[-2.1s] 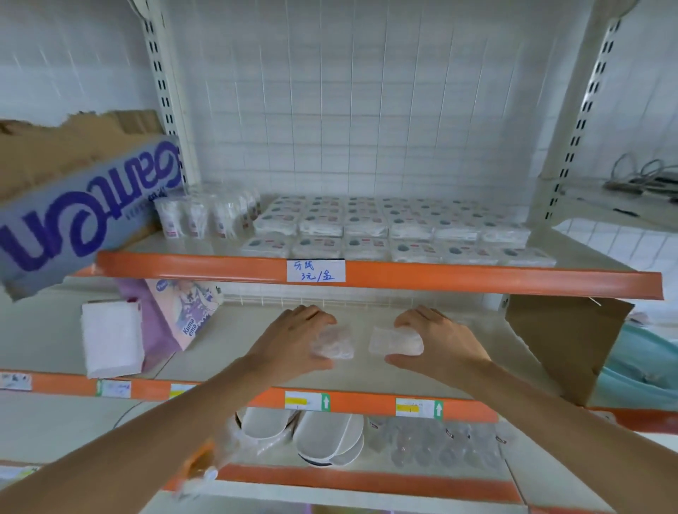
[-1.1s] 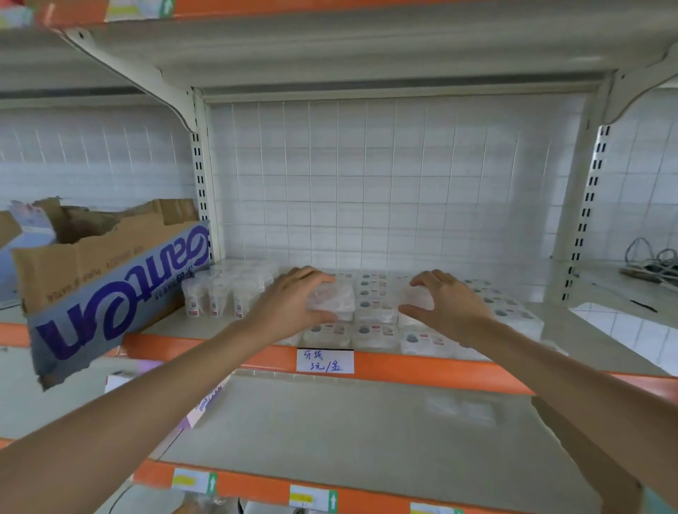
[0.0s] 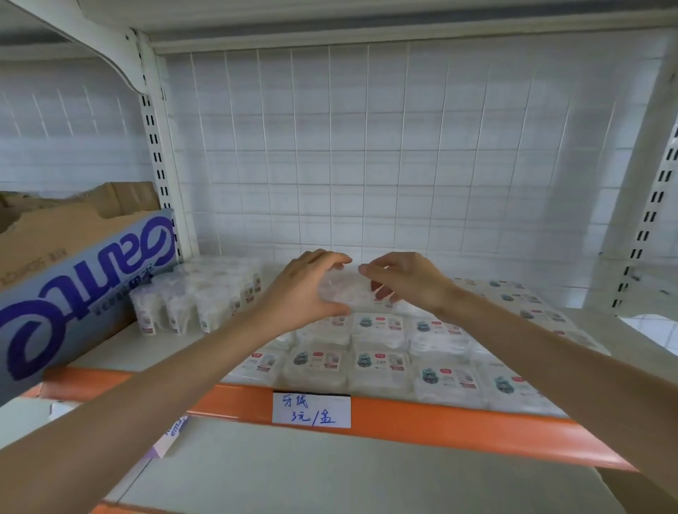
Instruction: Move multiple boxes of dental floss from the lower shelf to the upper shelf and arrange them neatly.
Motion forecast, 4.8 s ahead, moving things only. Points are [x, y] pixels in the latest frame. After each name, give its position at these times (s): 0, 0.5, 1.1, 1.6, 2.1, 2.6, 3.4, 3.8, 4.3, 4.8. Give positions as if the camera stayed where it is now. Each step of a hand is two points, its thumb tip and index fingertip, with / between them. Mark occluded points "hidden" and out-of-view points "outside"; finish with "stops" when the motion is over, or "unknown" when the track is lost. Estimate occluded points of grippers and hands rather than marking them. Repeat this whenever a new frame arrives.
clear plastic dental floss box: [343, 287] [320, 282] [304, 276] [317, 299] [308, 295] [258, 330] [234, 349] stops
left hand: [352, 309]/[348, 258] [296, 246]/[298, 282] [294, 277]/[302, 267] [300, 281]/[311, 275] [290, 294]/[303, 284] [227, 320]/[231, 308] [198, 379]/[202, 371] [203, 350]/[209, 337] [351, 314]/[343, 280] [378, 308]/[368, 287]
right hand: [359, 265]/[364, 275] [345, 276]/[351, 263] [329, 296]/[331, 273] [326, 282]/[325, 275] [313, 302]/[332, 257] [268, 348]/[280, 313] [254, 371]/[267, 335] [269, 355]/[282, 320] [412, 301]/[419, 284] [427, 316]/[435, 295]

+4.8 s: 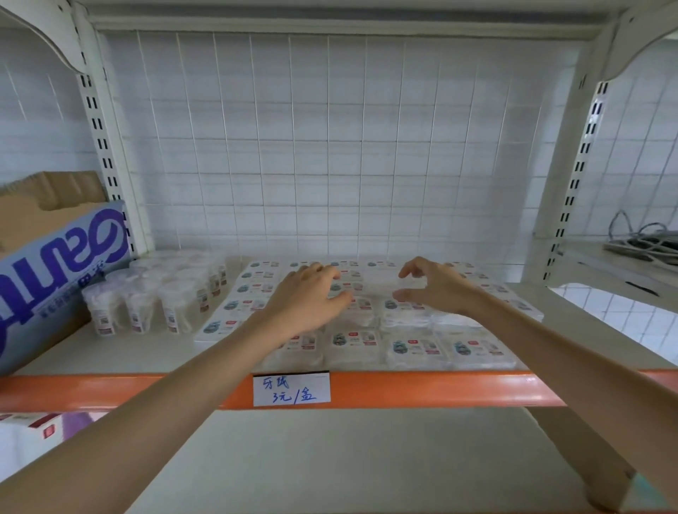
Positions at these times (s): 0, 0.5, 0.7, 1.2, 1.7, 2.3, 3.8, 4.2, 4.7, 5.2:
clear plastic dental floss box: [392, 281] [362, 277] [356, 277] [346, 271] [338, 277] [340, 288] [293, 335] stops
left hand: [351, 290]/[339, 271] [341, 258]/[340, 273] [337, 267]/[338, 274] [311, 254]/[323, 272] [316, 278]/[313, 263] [316, 285]/[322, 262] [235, 346]/[241, 329] [237, 358]/[241, 329] [274, 418]/[276, 373] outside/[347, 464]
right hand: [394, 295]/[400, 276] [377, 289]/[379, 262] [370, 290]/[375, 257] [368, 272]/[366, 256] [365, 293]/[355, 269] [353, 281]/[344, 263] [281, 346]/[297, 323] [282, 351]/[298, 319] [329, 412]/[345, 366] [402, 513]/[415, 467]

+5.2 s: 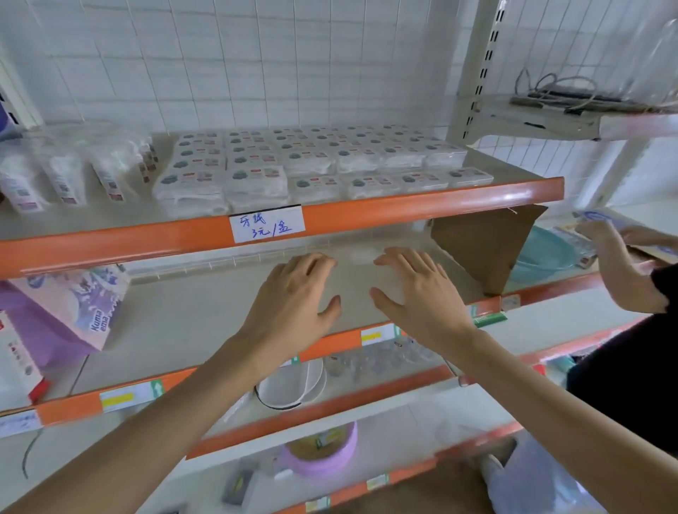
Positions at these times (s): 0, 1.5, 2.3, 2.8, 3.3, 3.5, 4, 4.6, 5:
clear plastic dental floss box: [337, 258] [372, 263] [350, 299] [327, 327] [324, 307] [319, 271] [314, 157] [316, 125] [317, 119]
clear plastic dental floss box: [368, 255] [395, 258] [388, 289] [383, 311] [390, 286] [387, 256] [384, 145] [370, 130] [368, 126]
left hand: [332, 302]/[327, 272] [377, 268]/[370, 258] [350, 307]/[342, 292] [332, 339]/[323, 312] [333, 323]/[319, 292] [335, 295]/[318, 258] [333, 175]/[315, 142] [333, 139]/[308, 95] [332, 135]/[310, 89]
right hand: [375, 290]/[380, 266] [394, 266]/[391, 252] [388, 299]/[386, 284] [379, 323]/[378, 303] [377, 303]/[375, 275] [374, 274]/[371, 242] [371, 155]/[374, 131] [362, 140]/[361, 124] [350, 101]/[347, 107]

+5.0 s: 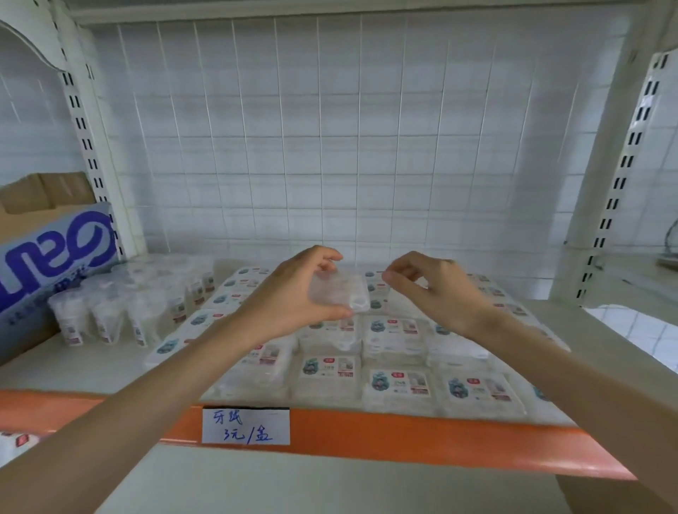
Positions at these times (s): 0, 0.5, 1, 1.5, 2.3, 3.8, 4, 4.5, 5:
clear plastic dental floss box: [340, 291] [328, 280] [319, 281] [315, 287] [328, 294] [328, 362] stops
clear plastic dental floss box: [409, 301] hidden hidden hidden hidden [423, 301] [411, 303] [360, 300] [353, 285]
left hand: [354, 314]/[341, 255] [300, 244]/[304, 251] [291, 266]/[300, 287] [286, 285]/[297, 259] [303, 286]/[309, 282] [328, 314]/[325, 296] [344, 294]/[345, 286] [341, 289]/[343, 282] [319, 250]/[334, 279]
right hand: [385, 274]/[386, 274] [351, 276]/[353, 254] [339, 292]/[338, 267] [325, 272]/[327, 267] [307, 318]/[323, 260] [417, 314]/[427, 287] [413, 316]/[425, 285] [363, 317]/[380, 269] [383, 287]/[381, 268]

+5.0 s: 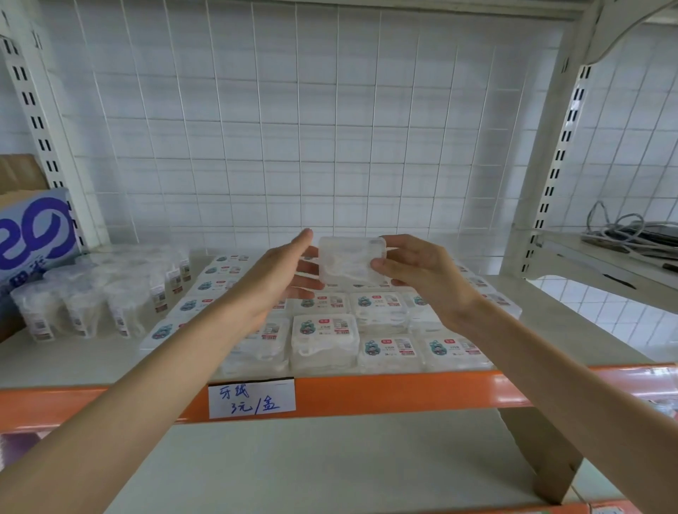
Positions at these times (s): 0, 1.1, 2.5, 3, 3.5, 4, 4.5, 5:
clear plastic dental floss box: [352, 261] [366, 272] [393, 337] [386, 334] stops
left hand: [314, 232]/[326, 259] [356, 282]/[351, 266] [347, 352]/[348, 321] [421, 342]/[407, 302] [492, 356]/[473, 329] [473, 347]/[456, 331] [484, 355]/[458, 295] [479, 327]/[420, 271]
right hand: [374, 264]/[370, 247] [376, 271]/[371, 253] [387, 352]/[382, 321] [445, 342]/[434, 310] [525, 366]/[515, 344] [515, 358]/[500, 336] [505, 351]/[478, 309] [455, 283]/[438, 272]

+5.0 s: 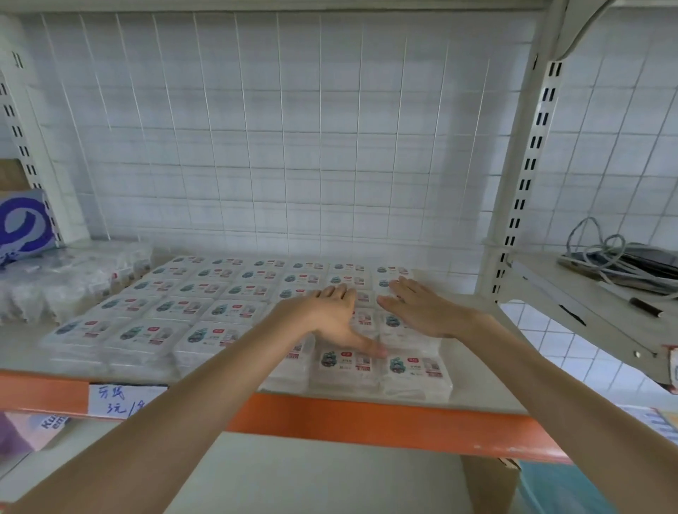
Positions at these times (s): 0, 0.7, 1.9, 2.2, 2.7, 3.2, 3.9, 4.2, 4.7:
left hand: [388, 353]/[354, 286] [369, 271]/[349, 263] [222, 370]/[244, 298] [221, 380]/[247, 299] [234, 336]/[250, 289] [273, 280]/[267, 261] [208, 272]/[219, 256] [62, 330]/[136, 285] [95, 370]/[138, 291]
right hand: [391, 301]/[383, 287] [379, 280]/[388, 266] [247, 383]/[273, 300] [249, 379]/[267, 301] [233, 360]/[266, 297] [298, 276]/[314, 262] [223, 281]/[247, 255] [115, 359]/[154, 287] [123, 373]/[160, 295]

